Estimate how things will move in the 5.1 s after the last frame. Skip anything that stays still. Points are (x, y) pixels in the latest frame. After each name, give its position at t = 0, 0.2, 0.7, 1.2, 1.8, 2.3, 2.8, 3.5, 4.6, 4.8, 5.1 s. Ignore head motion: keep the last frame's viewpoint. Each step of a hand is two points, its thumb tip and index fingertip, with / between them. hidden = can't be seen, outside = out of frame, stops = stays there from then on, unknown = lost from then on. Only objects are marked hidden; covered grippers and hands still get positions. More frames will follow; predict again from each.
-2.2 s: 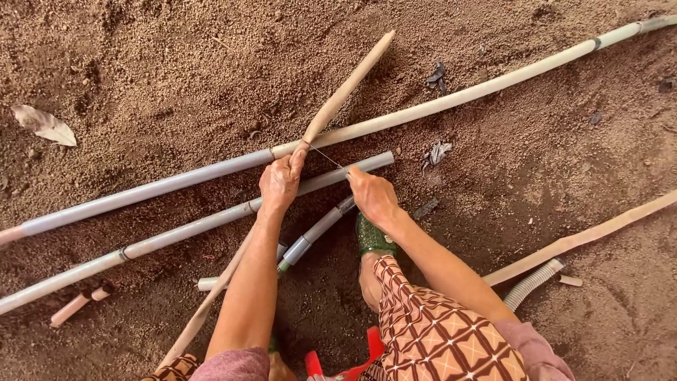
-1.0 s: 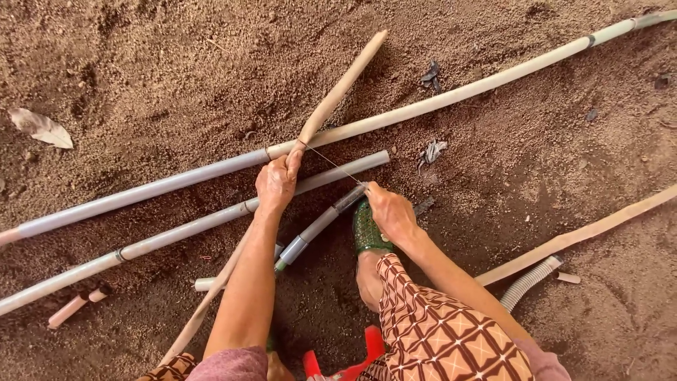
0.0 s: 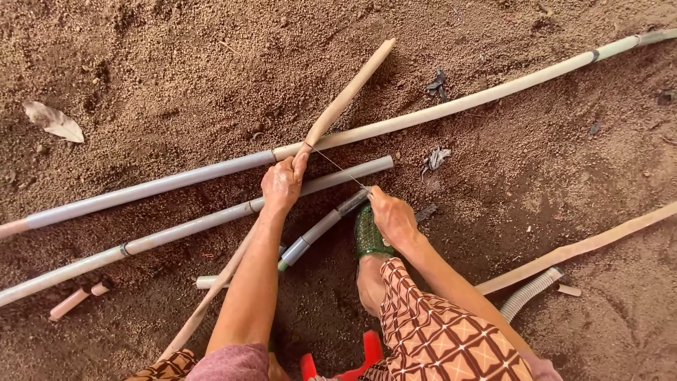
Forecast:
right hand: (373, 199)/(373, 204) (359, 189)/(360, 194) (362, 188)/(361, 195) (360, 186)/(359, 188) (379, 198)/(377, 202) (378, 201)/(377, 204) (382, 201)/(381, 207) (357, 187)/(359, 191) (371, 193)/(372, 198) (360, 187)/(362, 191) (377, 197)/(376, 200)

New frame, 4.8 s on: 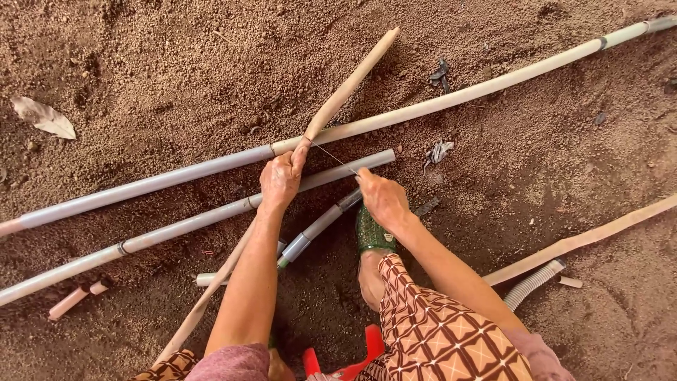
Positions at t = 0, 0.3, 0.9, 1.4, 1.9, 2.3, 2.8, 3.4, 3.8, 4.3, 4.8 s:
right hand: (360, 184)/(362, 188) (377, 193)/(376, 196) (362, 179)/(363, 185) (352, 173)/(353, 179) (345, 174)/(349, 177) (347, 173)/(350, 180) (350, 174)/(351, 180) (370, 185)/(371, 193) (361, 178)/(363, 188) (365, 182)/(368, 191) (360, 181)/(363, 187)

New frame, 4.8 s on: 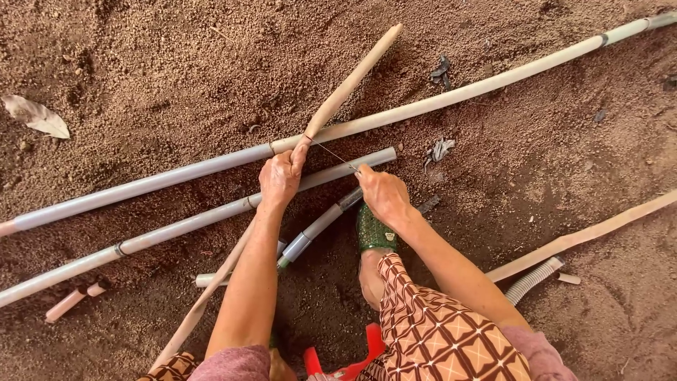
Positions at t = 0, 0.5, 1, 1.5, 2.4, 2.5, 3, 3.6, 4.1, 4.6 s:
right hand: (359, 179)/(362, 186) (355, 171)/(357, 178) (347, 170)/(350, 176) (351, 171)/(354, 178) (357, 175)/(359, 186) (370, 178)/(372, 188) (368, 180)/(370, 190) (353, 169)/(355, 178) (355, 173)/(357, 183) (367, 178)/(369, 186)

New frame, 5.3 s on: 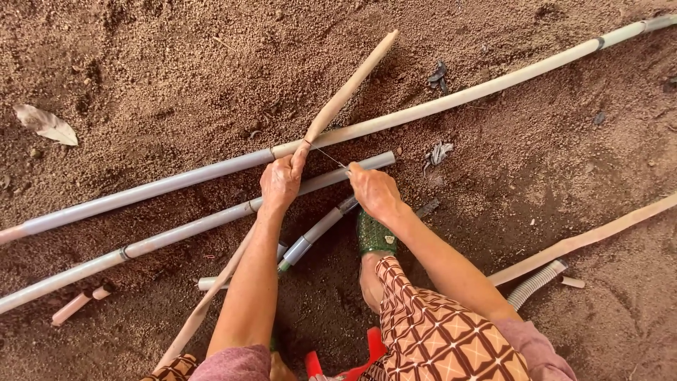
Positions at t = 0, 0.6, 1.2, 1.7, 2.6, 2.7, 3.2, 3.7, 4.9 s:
right hand: (351, 176)/(356, 183) (368, 183)/(372, 194) (355, 174)/(356, 184) (351, 174)/(354, 181) (358, 176)/(359, 188) (372, 186)/(374, 195) (377, 185)/(378, 193) (373, 183)/(374, 190) (376, 184)/(378, 194)

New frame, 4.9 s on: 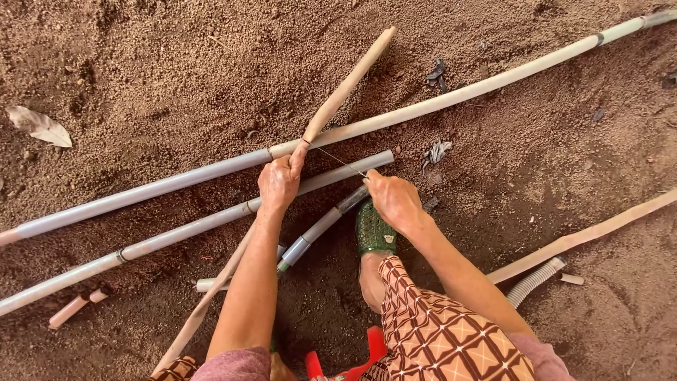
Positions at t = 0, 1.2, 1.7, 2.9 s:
thin hacksaw blade: (337, 160) (337, 160) (333, 154) (327, 148)
right hand: (373, 184)/(375, 194) (372, 182)/(373, 192) (360, 179)/(362, 185) (342, 162)/(349, 167)

